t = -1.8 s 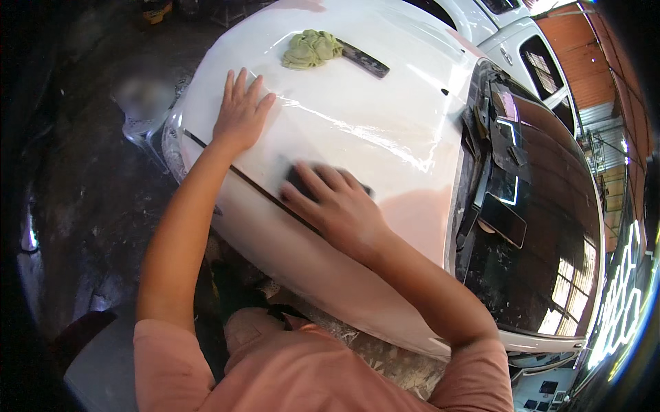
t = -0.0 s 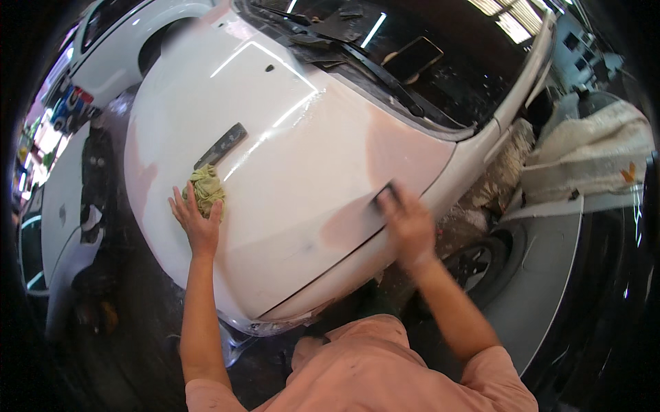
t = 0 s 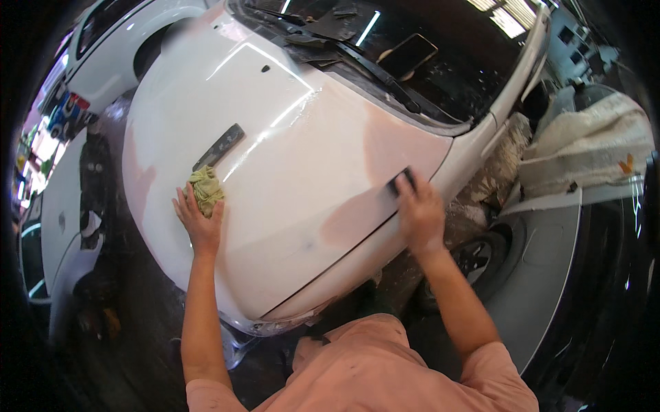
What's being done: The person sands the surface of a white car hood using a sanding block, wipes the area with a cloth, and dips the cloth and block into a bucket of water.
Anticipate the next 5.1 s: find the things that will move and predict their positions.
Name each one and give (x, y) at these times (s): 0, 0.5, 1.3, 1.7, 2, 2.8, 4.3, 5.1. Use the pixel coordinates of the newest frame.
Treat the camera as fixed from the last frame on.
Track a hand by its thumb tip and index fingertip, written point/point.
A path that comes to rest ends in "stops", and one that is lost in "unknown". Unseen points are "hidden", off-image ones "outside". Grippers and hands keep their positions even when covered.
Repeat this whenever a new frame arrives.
green cloth: (206, 190) (206, 190) (206, 190) (206, 190) (206, 190) (206, 190) (206, 190) (218, 204)
small black sanding block: (402, 182) (396, 176) (435, 171) (436, 166) (389, 181) (345, 216) (401, 190) (343, 269)
left hand: (220, 204)/(188, 187) (223, 204)/(189, 184) (227, 203)/(193, 183) (227, 203)/(193, 182) (225, 203)/(191, 184) (222, 204)/(189, 185) (225, 203)/(185, 186) (230, 213)/(208, 195)
right hand: (395, 208)/(392, 187) (382, 199)/(383, 175) (426, 182)/(432, 165) (428, 179)/(433, 161) (389, 196)/(390, 178) (358, 226)/(354, 207) (385, 210)/(388, 190) (345, 288)/(339, 271)

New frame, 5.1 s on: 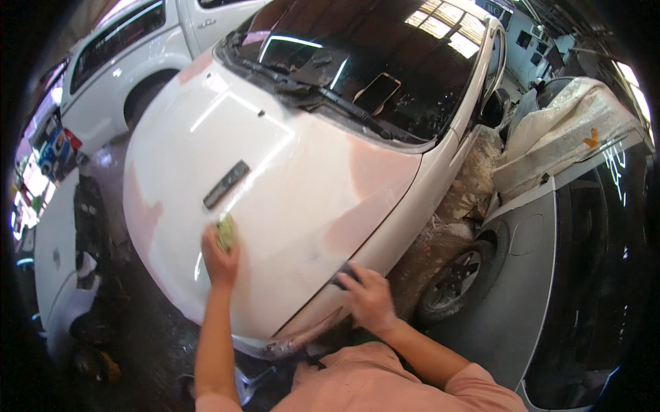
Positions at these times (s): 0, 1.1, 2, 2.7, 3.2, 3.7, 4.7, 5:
green cloth: (226, 233) (421, 161) (268, 330) (225, 394) (219, 392) (199, 396) (360, 212) (408, 169)
small black sanding block: (345, 276) (439, 274) (371, 326) (342, 371) (381, 375) (370, 370) (395, 353) (406, 346)
left hand: (235, 243)/(213, 227) (413, 180)/(422, 165) (276, 348)/(284, 337) (219, 387)/(217, 384) (224, 393)/(218, 391) (203, 397)/(199, 391) (359, 224)/(356, 201) (401, 183)/(406, 165)
right hand: (350, 293)/(343, 277) (436, 285)/(441, 272) (369, 340)/(374, 325) (342, 377)/(340, 364) (380, 379)/(384, 368) (368, 374)/(373, 363) (392, 354)/(396, 348) (402, 348)/(407, 342)

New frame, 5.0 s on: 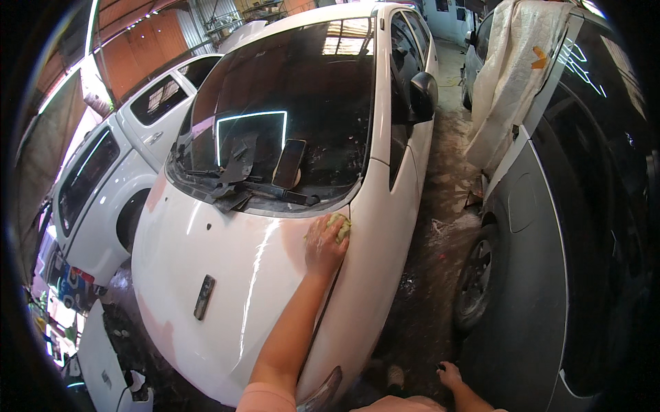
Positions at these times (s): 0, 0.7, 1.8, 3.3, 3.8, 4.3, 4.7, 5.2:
green cloth: (339, 227) (311, 337) (275, 373) (271, 333) (264, 310) (271, 308) (269, 309) (265, 310)
small black sanding block: (440, 368) (427, 359) hidden (346, 266) (315, 267) (342, 219) (340, 217) (330, 226)
left hand: (346, 238)/(341, 220) (310, 353)/(315, 339) (283, 386)/(277, 376) (280, 345)/(270, 334) (277, 318)/(264, 306) stops
right hand: (436, 372)/(441, 364) (422, 363)/(426, 353) unknown

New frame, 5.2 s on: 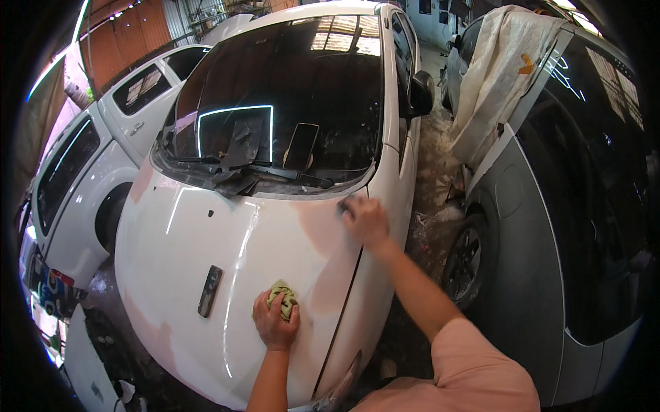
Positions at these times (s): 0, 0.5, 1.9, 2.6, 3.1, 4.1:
green cloth: (282, 299) (277, 301) (282, 299) (285, 298) (259, 246) (375, 203)
small black sanding block: (345, 208) (328, 244) (314, 262) (273, 208) (350, 240) (446, 312)
left hand: (295, 307)/(283, 295) (290, 309)/(278, 297) (290, 311)/(281, 299) (297, 306)/(284, 295) (271, 252)/(257, 239) (372, 219)/(376, 203)
right hand: (346, 221)/(346, 209) (334, 247)/(333, 235) (320, 270)/(312, 258) (278, 221)/(273, 212) (360, 254)/(352, 239) (446, 324)/(448, 311)

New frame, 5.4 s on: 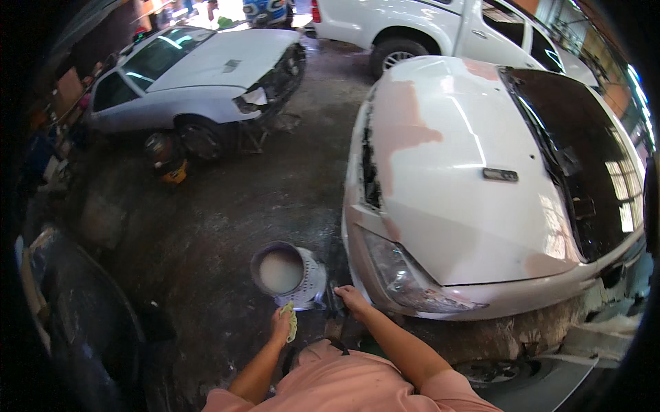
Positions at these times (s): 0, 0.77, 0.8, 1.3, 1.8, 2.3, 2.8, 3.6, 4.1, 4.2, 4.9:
green cloth: (290, 322) (275, 277) (272, 274) hidden hidden hidden hidden hidden hidden hidden hidden
left hand: (287, 312)/(286, 307) (274, 263)/(272, 260) (277, 263)/(275, 259) (453, 281)/(455, 273) (512, 268)/(511, 258) (535, 267)/(535, 258) (558, 260)/(556, 254) (550, 258)/(560, 249) (526, 265)/(542, 241) (524, 267)/(539, 241) (506, 271)/(524, 242)
right hand: (332, 287)/(333, 289) (414, 370)/(418, 372) (416, 376)/(419, 379) (390, 383)/(387, 386) (438, 379)/(433, 381) (442, 380)/(436, 382) (434, 389)/(427, 391) (435, 388)/(429, 390) (437, 382)/(432, 384) stops

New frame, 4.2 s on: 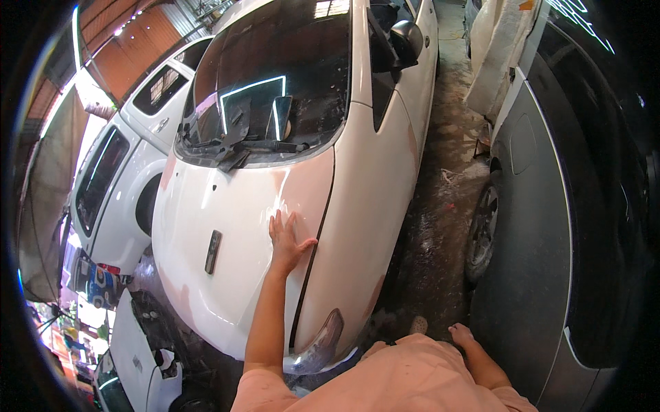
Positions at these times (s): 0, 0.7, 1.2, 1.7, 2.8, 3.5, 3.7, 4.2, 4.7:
left hand: (317, 243)/(292, 213) (310, 272)/(283, 242) (321, 291)/(306, 264) (323, 288)/(309, 260) (317, 346)/(296, 333) outside outside outside outside
right hand: (449, 328)/(453, 328) (446, 324)/(451, 323) (447, 325)/(451, 325) (447, 327)/(452, 328) (355, 283)/(351, 260) (311, 314)/(305, 293) (304, 336)/(297, 316) (307, 338)/(295, 321) (305, 342)/(290, 324)

